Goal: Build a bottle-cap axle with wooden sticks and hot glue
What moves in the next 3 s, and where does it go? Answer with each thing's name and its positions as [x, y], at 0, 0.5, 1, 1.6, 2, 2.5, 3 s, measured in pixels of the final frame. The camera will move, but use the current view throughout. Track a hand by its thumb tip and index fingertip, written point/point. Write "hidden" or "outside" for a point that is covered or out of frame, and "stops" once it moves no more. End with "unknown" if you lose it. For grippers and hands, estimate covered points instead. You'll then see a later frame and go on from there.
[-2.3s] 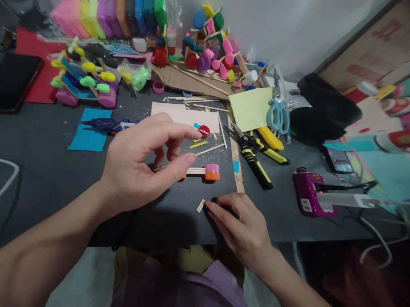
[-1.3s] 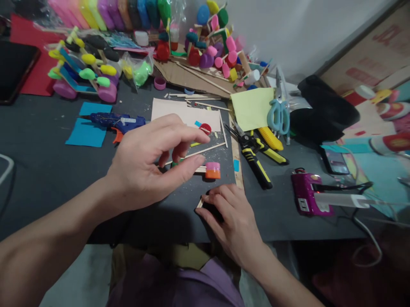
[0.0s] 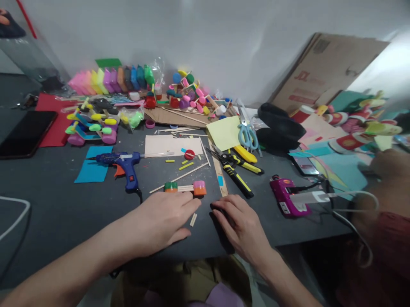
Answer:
short wooden stick bundle: [193, 219] [193, 219] [192, 219] [191, 217] [167, 171] [105, 125] [52, 138]
blue hot glue gun: [124, 162] [124, 162] [124, 162] [124, 162] [126, 164] [129, 167] [154, 135]
left hand: [186, 228]/[198, 209] [192, 223]/[195, 220] [188, 224]/[195, 206] [188, 221]/[188, 218] [164, 178]/[167, 166] [113, 138]/[97, 114] [78, 147]/[30, 114]
right hand: [217, 208]/[212, 206] [216, 211]/[212, 208] [215, 205]/[211, 204] [214, 209]/[210, 208] [204, 212]/[199, 208] [120, 172]/[130, 163] [151, 156]/[156, 148]

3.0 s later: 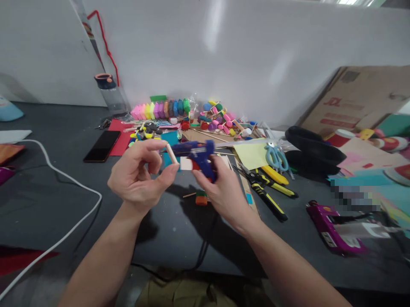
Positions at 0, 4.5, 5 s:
short wooden stick bundle: [171, 153] [202, 164] [201, 163]
left hand: [175, 159]/[167, 142] [202, 170]/[202, 157] [200, 169]/[201, 155]

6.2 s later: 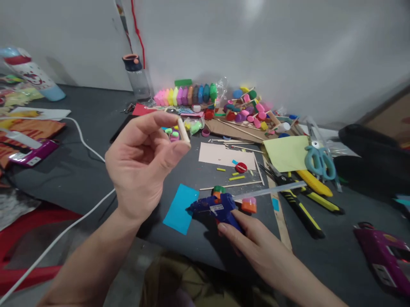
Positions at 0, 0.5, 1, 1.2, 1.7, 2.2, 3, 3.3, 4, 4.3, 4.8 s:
short wooden stick bundle: [183, 131] [120, 153] [182, 230] [182, 211] [141, 172] [155, 175] [231, 166] [223, 169] [238, 223] [238, 236] [234, 233]
blue hot glue gun: [218, 206] [173, 162] [214, 163] [215, 162] [179, 163] [186, 160] [187, 163] stops
single short wooden stick: [241, 167] [241, 167] [241, 167] [241, 167] [241, 167] [241, 167] [242, 168] [241, 168] [255, 221] [245, 233] [240, 235]
left hand: [189, 136]/[183, 122] [122, 159]/[110, 143] [179, 239]/[182, 228] [182, 218]/[182, 209] [140, 175]/[142, 170] [153, 178]/[153, 172] [230, 170]/[227, 163] [223, 171]/[222, 165] [237, 222]/[238, 218] [238, 236]/[235, 233] [236, 237]/[231, 230]
right hand: [216, 219]/[224, 236] [170, 171]/[176, 180] [206, 164]/[208, 180] [207, 164]/[209, 179] [179, 161]/[177, 173] [181, 160]/[179, 164] [245, 169]/[244, 173] [242, 168]/[243, 171] [256, 219]/[260, 231] [252, 238]/[256, 251] [246, 235]/[239, 231]

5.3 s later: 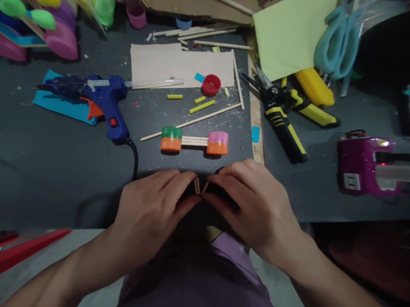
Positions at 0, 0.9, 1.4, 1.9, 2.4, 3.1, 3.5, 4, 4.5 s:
left hand: [197, 193]/[194, 181] [195, 191]/[195, 183] [196, 191]/[196, 184] [197, 191]/[196, 184] [196, 190]/[195, 185] [194, 192]/[194, 180] [173, 195]/[175, 197] [165, 191]/[167, 197] [91, 142]/[102, 137]
right hand: [208, 190]/[208, 185] [204, 188]/[200, 181] [207, 188]/[203, 184] [208, 187]/[202, 182] [204, 185]/[201, 190] [224, 188]/[213, 180] [231, 193]/[223, 186] [232, 196]/[223, 189] [236, 191]/[225, 183]

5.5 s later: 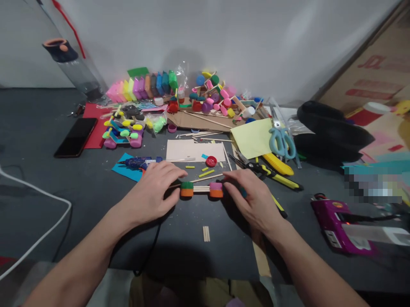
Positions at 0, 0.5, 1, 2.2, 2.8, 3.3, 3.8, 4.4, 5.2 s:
short wooden stick bundle: [206, 234] [206, 234] [206, 234] [206, 234] [206, 234] [206, 234] [206, 234] [205, 233] [188, 242]
single short wooden stick: [209, 234] [209, 234] [209, 234] [209, 234] [209, 234] [209, 234] [209, 234] [207, 233] [190, 242]
long wooden stick: [201, 179] [199, 180] [201, 167] stops
red bottle cap: [211, 161] [211, 161] [211, 159] [215, 136] stops
longer yellow stick piece: [206, 173] [206, 173] [206, 165] [201, 164] stops
left hand: [179, 188]/[187, 178] [178, 178]/[174, 185] [184, 159]/[181, 165] [169, 158]/[172, 155] [167, 160]/[174, 155] [138, 141]/[140, 135] [158, 189]/[149, 189] [204, 238]/[202, 232] [191, 245]/[191, 237]
right hand: [225, 184]/[220, 177] [220, 176]/[222, 177] [222, 165]/[225, 168] [231, 167]/[231, 166] [263, 191]/[274, 196] [265, 181]/[268, 186] [242, 207]/[242, 206] [227, 212]/[225, 212] [183, 244]/[185, 249]

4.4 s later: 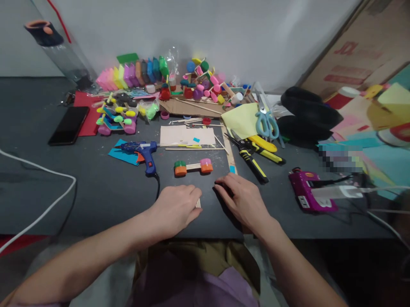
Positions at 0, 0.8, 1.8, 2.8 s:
short wooden stick bundle: [199, 203] [182, 201] [132, 189] hidden
blue hot glue gun: [143, 150] [143, 150] [148, 150] [240, 127]
single short wooden stick: [200, 203] [183, 201] [132, 187] hidden
left hand: [198, 208]/[196, 203] [184, 203]/[185, 198] [136, 188]/[134, 179] [182, 176]/[183, 163]
right hand: [217, 184]/[216, 186] [177, 201]/[180, 209] [142, 160]/[152, 158] [233, 140]/[234, 146]

